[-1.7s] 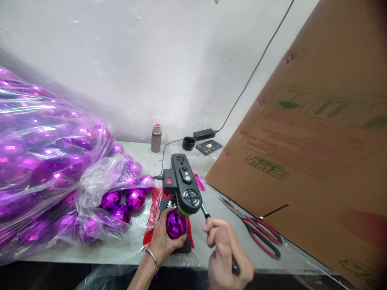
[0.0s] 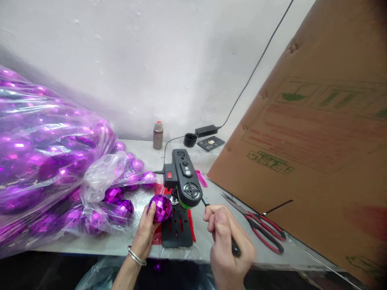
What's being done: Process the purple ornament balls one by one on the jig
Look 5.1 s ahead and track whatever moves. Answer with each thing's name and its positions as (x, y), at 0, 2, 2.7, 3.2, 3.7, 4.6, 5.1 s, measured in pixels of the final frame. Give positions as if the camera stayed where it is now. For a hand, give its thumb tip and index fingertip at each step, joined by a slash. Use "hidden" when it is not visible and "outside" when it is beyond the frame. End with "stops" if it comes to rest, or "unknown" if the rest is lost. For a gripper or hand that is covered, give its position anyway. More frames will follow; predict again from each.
purple faceted ornament ball: (160, 209) (163, 210) (175, 219) (175, 217) (165, 210) (178, 220) (179, 220)
left hand: (153, 200)/(158, 200) (159, 207)/(157, 200) (178, 227)/(169, 206) (180, 232)/(172, 205) (168, 215)/(160, 200) (178, 229)/(169, 207) (185, 228)/(174, 205)

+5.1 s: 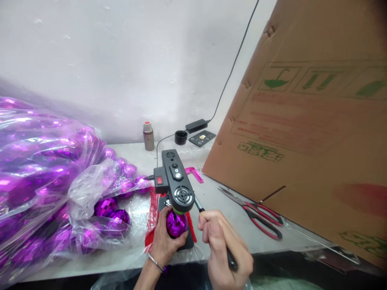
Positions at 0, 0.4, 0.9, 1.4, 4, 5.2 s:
purple faceted ornament ball: (141, 184) (141, 184) (141, 184) (141, 184) (139, 186) (170, 222)
left hand: (184, 230)/(172, 207) (184, 232)/(172, 208) (183, 230)/(172, 208) (183, 229)/(173, 208) (140, 181)/(135, 178) (174, 226)/(160, 209)
right hand: (210, 223)/(199, 240) (213, 231)/(202, 254) (214, 232)/(202, 253) (210, 234)/(201, 252) (208, 230)/(200, 252) (209, 217)/(202, 241)

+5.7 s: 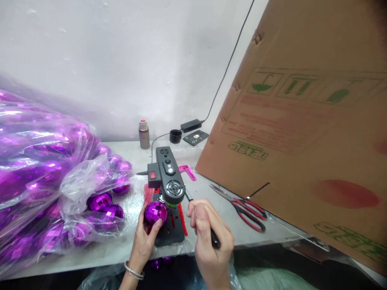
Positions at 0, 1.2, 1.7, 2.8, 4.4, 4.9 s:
purple faceted ornament ball: (155, 214) (166, 218) (171, 217) (172, 219) (170, 221) hidden
black-handled drill press lever: (203, 222) (204, 223) (203, 223) (203, 231) (205, 220) (204, 221)
left hand: (158, 217)/(148, 202) (172, 226)/(158, 204) (175, 223)/(164, 204) (177, 223)/(167, 204) (175, 231)/(164, 210) unknown
right hand: (197, 206)/(193, 228) (200, 209)/(192, 231) (200, 208)/(193, 231) (199, 223)/(191, 242) (201, 208)/(195, 234) unknown

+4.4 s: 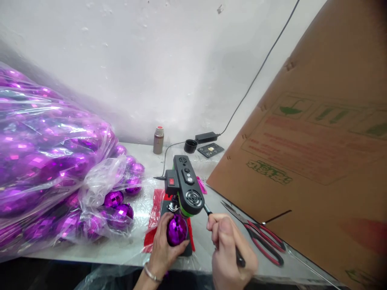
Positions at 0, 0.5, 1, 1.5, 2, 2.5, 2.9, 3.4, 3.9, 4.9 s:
purple faceted ornament ball: (132, 186) (132, 186) (142, 184) (164, 225) (170, 225) (176, 225) (179, 228) (167, 223) (168, 223) (180, 227)

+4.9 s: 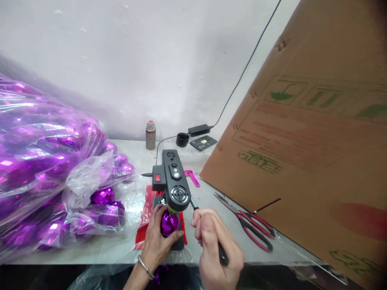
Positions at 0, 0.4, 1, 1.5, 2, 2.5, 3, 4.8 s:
black-handled drill press lever: (210, 234) (207, 240) (207, 242) (206, 242) (205, 242) (205, 243) (210, 236) (208, 236)
left hand: (176, 228)/(166, 207) (177, 226)/(165, 207) (177, 227)/(166, 207) (177, 227)/(166, 207) (177, 228)/(166, 207) (177, 227)/(166, 207) (177, 226)/(165, 207) (106, 253)/(112, 247)
right hand: (203, 218)/(193, 237) (203, 227)/(192, 250) (204, 235)/(190, 253) (202, 235)/(190, 253) (204, 235)/(191, 254) (205, 235)/(190, 256) (205, 221)/(195, 247) unknown

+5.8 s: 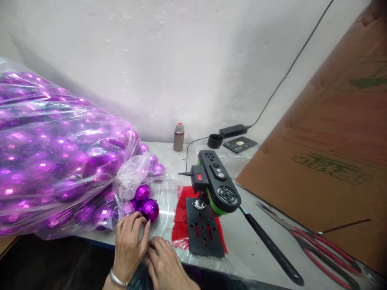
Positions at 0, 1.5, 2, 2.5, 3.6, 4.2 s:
purple faceted ornament ball: (149, 210) (193, 225) (205, 226) (204, 226) (207, 227) (207, 227)
black-handled drill press lever: (272, 246) (272, 246) (272, 246) (269, 246) (265, 240) (267, 245)
left hand: (146, 222)/(147, 219) (201, 233)/(184, 208) (208, 232)/(195, 208) (212, 235)/(195, 209) (214, 238)/(199, 211) (214, 237)/(198, 211)

